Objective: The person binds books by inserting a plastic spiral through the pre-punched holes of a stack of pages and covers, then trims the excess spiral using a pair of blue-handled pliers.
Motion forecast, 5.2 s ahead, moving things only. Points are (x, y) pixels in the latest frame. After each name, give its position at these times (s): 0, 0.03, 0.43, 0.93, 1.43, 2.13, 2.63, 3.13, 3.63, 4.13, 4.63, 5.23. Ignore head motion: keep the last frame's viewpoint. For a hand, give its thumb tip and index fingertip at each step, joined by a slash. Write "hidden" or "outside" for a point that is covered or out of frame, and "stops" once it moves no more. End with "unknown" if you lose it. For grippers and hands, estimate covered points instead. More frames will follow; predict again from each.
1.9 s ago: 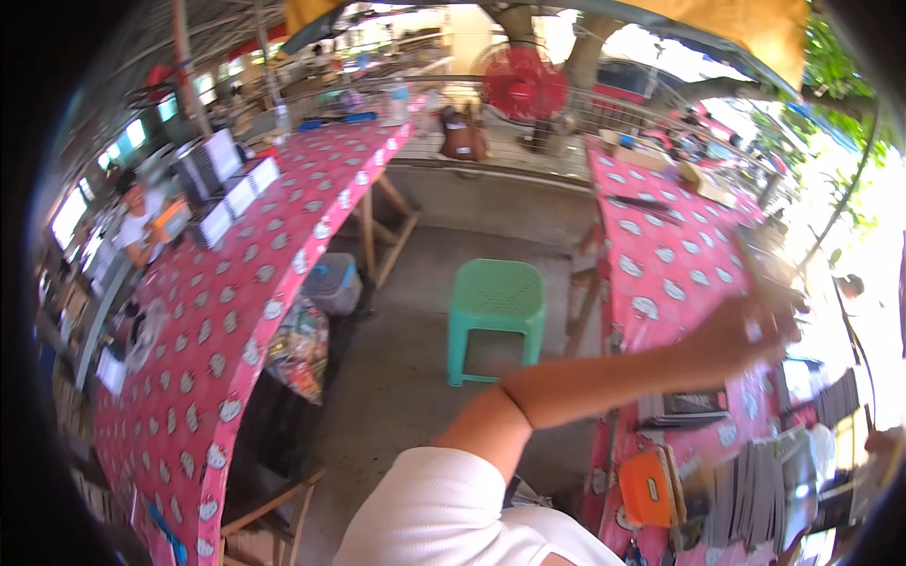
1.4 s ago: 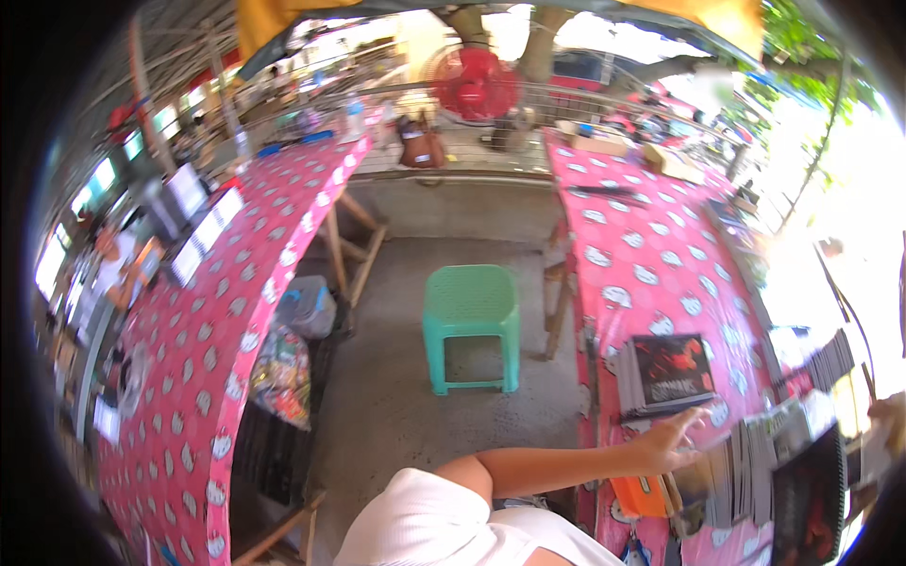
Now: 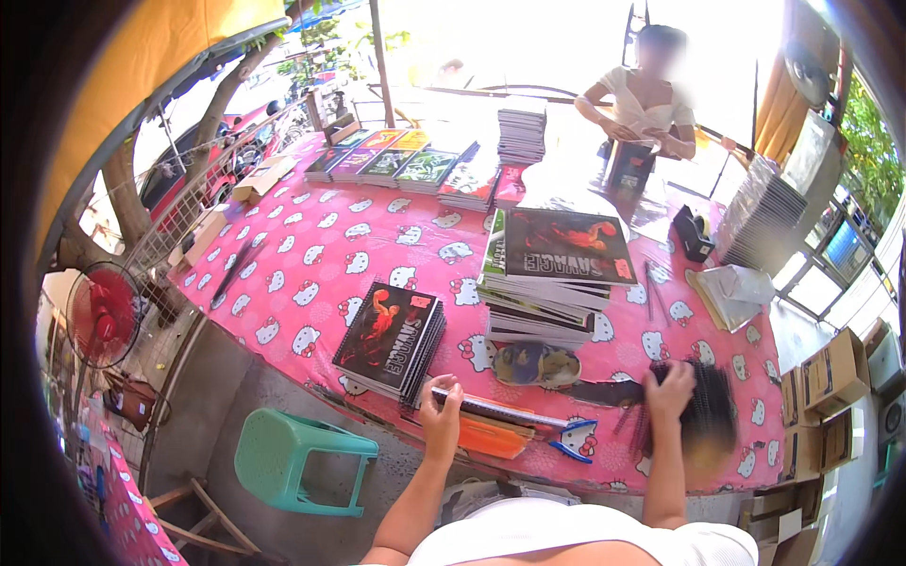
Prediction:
black Savage notebook: (503, 416) (507, 415) (500, 420) (488, 418) (487, 419) (488, 421) (485, 422) (478, 420) stops
black plastic spiral coil: hidden hidden (695, 373) (603, 409) (609, 407) (604, 409) (591, 417) (592, 411) (577, 409) (571, 414) (555, 411) (551, 417)
left hand: (455, 386)/(450, 378) (457, 386)/(453, 379) (456, 395)/(423, 378) (558, 424)/(556, 410) (559, 421)/(550, 416) (554, 420)/(551, 415) (555, 420)/(549, 415) (543, 422)/(549, 415) (544, 418)/(541, 411) (544, 417)/(541, 417) (539, 417)/(538, 403) (537, 420)/(536, 408)
right hand: (637, 387)/(665, 370) (658, 376)/(686, 368) (695, 372)/(705, 369) (571, 413)/(570, 408) (570, 405)/(570, 403) (566, 415)/(563, 410) (569, 421)/(564, 412) (560, 418)/(569, 406) (559, 419)/(563, 403) (557, 417)/(564, 406) (553, 419)/(558, 401) (547, 418)/(555, 407)

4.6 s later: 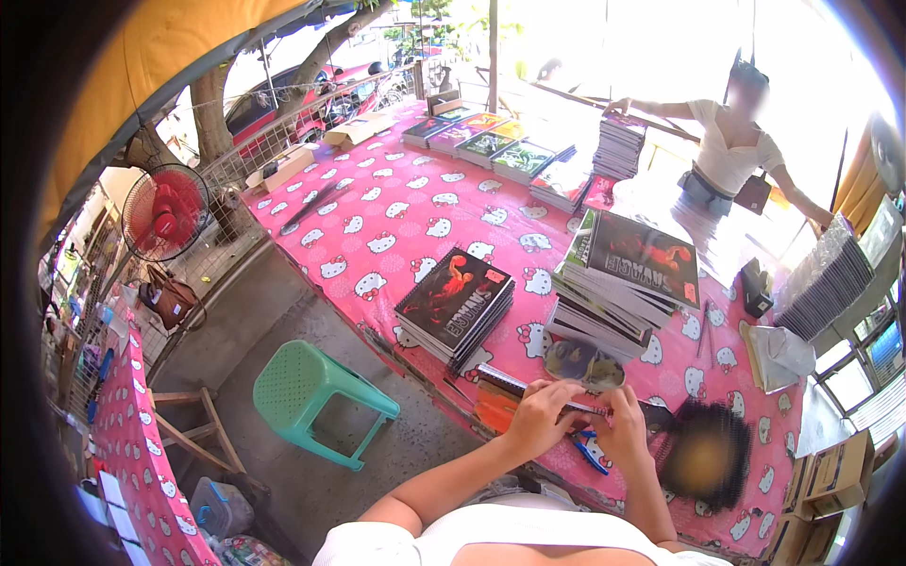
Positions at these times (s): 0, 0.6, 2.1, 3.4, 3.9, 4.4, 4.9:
black Savage notebook: (524, 396) (521, 396) (555, 407) (537, 400) (539, 396) (551, 390) (517, 383)
small blue camouflage shoe: (583, 365) (583, 365) (598, 380) (559, 349) (541, 355) (564, 363) (587, 373)
black plastic spiral coil: (592, 410) (588, 414) (581, 407) (567, 404) (542, 388) (553, 381) (555, 414)
left hand: (576, 411)/(580, 397) (573, 414)/(575, 402) (560, 404)/(553, 369) (485, 371)/(490, 360) (492, 362)/(497, 352) (508, 359)/(504, 350) (546, 440)/(535, 421)
right hand: (588, 417)/(598, 401) (584, 414)/(594, 405) (594, 398)/(596, 372) (545, 372)/(538, 338) (545, 375)/(541, 342) (574, 388)/(590, 361) (599, 458)/(621, 425)

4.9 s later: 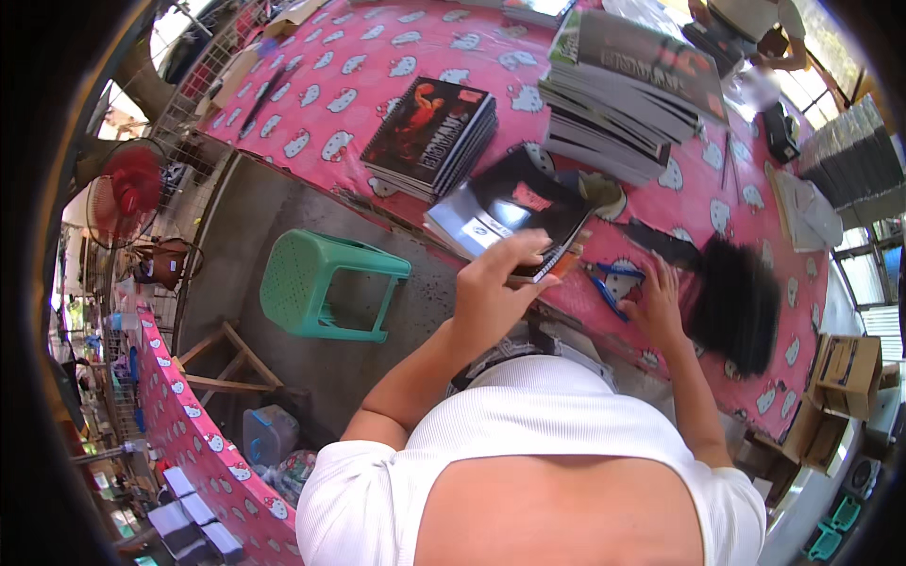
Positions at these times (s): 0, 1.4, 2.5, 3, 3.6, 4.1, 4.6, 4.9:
black Savage notebook: (510, 209) (494, 219) (442, 130) (450, 125) (432, 123) stops
black Savage notebook: (648, 62) (648, 62) (648, 62) (648, 62) (602, 87) (559, 204) (530, 225) (534, 222)
black plastic spiral coil: (565, 246) hidden (398, 115) (414, 104) hidden hidden hidden hidden
left hand: (557, 281)/(540, 258) (578, 222)/(566, 204) (573, 196)/(550, 124) (366, 128)/(388, 131) (489, 111)/(505, 112) (510, 188)/(507, 156) (499, 220)/(441, 169) (594, 243)/(607, 194)
right hand: (623, 299)/(645, 261) (556, 241)/(556, 193) (468, 122)/(489, 97) (483, 99)/(501, 83) (576, 158)/(564, 124) (606, 249)/(612, 236) (664, 250)/(681, 244) (698, 252)/(703, 242)

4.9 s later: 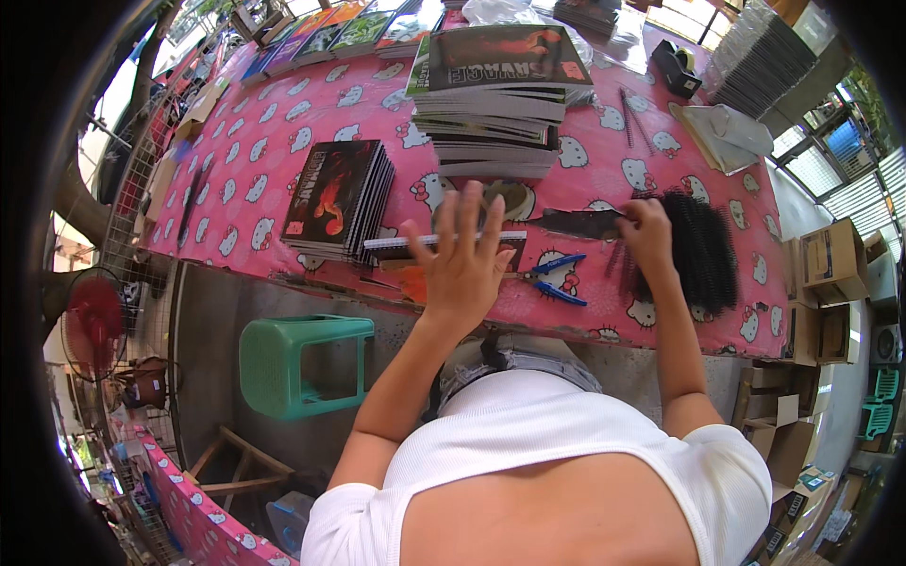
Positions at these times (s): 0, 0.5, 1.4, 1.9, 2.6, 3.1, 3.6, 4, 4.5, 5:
black Savage notebook: (439, 252) (438, 264) (434, 253) (444, 257) (436, 256) (455, 258) (459, 257) (467, 262) (467, 254) (465, 247)
small blue camouflage shoe: (498, 202) (498, 202) (498, 202) (498, 202) (498, 202) (472, 207) (473, 203) (542, 181) (507, 196) (435, 210)
black plastic spiral coil: (600, 214) (567, 249) (522, 249) (518, 250) (511, 247) (529, 248) (512, 244) (510, 245) (491, 237) (465, 232)
left hand: (505, 250)/(496, 200) (503, 278)/(507, 264) (503, 258)/(498, 247) (501, 255)/(489, 243) (493, 252)/(486, 249) (489, 258)/(472, 240) (492, 254)/(470, 242) (486, 254)/(465, 248) (455, 249)/(423, 236) (427, 243)/(392, 228)
right hand: (621, 217)/(623, 206) (537, 271)/(526, 252) (523, 250)/(529, 234) (519, 249)/(521, 238) (515, 247)/(517, 236) (509, 204)/(506, 187) (512, 217)/(500, 190) (529, 228)/(511, 183) (508, 222)/(486, 187) (470, 214)/(436, 186)

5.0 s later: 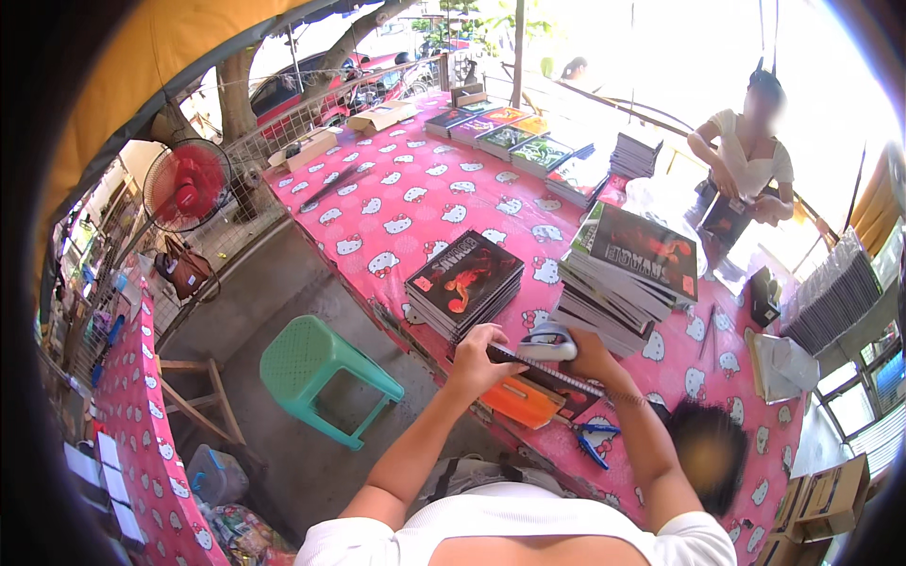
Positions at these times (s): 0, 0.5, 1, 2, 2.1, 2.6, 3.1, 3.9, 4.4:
black Savage notebook: (545, 382) (546, 378) (542, 381) (510, 361) (510, 363) (514, 329) (467, 272) stops
black Savage notebook: (643, 252) (643, 252) (643, 252) (643, 252) (643, 252) (643, 252) (643, 252) (551, 343) (524, 365)
blue-handled pliers: (590, 440) (590, 440) (590, 440) (593, 432) (567, 427) (590, 411) (594, 427) stops
small blue camouflage shoe: (548, 344) (535, 331) (555, 346) stops
black plastic spiral coil: (549, 371) (548, 370) (544, 371) (553, 378) (554, 378) (519, 320) (433, 305) hidden hidden
left hand: (522, 363)/(504, 337) (489, 346)/(493, 337) (499, 352)/(500, 340) (542, 407)/(536, 394) (539, 408)/(536, 398) (490, 329)/(475, 332) (412, 260)/(407, 260) (516, 326)/(517, 317) (496, 370)/(458, 331)
right hand: (561, 360)/(549, 324) (553, 353)/(549, 326) (577, 380)/(590, 353) (581, 442)/(593, 418) (564, 438)/(576, 412) (576, 422)/(579, 412) (630, 351)/(634, 335) (597, 368)/(603, 350) (571, 403)/(581, 378)

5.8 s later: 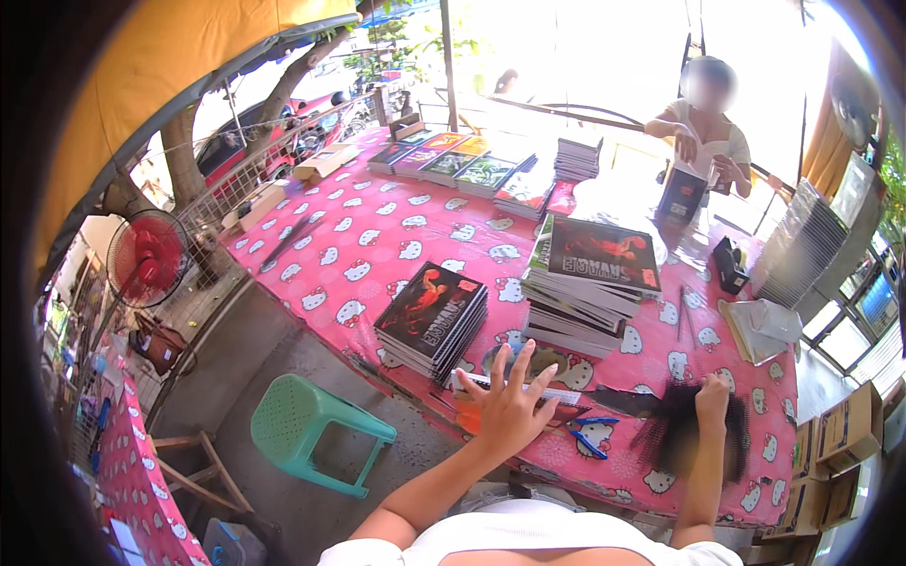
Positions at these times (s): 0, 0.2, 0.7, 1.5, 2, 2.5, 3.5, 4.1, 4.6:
black Savage notebook: (524, 400) (518, 401) (514, 397) (499, 396) stops
black plastic spiral coil: (691, 386) (625, 392) (612, 395) (587, 401) (595, 397) (595, 398) (580, 401) (571, 397) (568, 395)
left hand: (554, 396)/(550, 371) (533, 396)/(525, 374) (496, 399)/(452, 377) (565, 404)/(563, 395) (564, 413)/(561, 406) (561, 411)/(562, 406) (559, 412)/(563, 402) (556, 407)/(561, 401) (564, 401)/(558, 388)
right hand: (703, 382)/(704, 377) (646, 388)/(644, 374) (556, 457)/(569, 401) (576, 403)/(575, 394) (571, 410)/(569, 403) (574, 412)/(572, 403) (573, 410)/(576, 395) (574, 407)/(574, 394) (577, 400)/(580, 392)

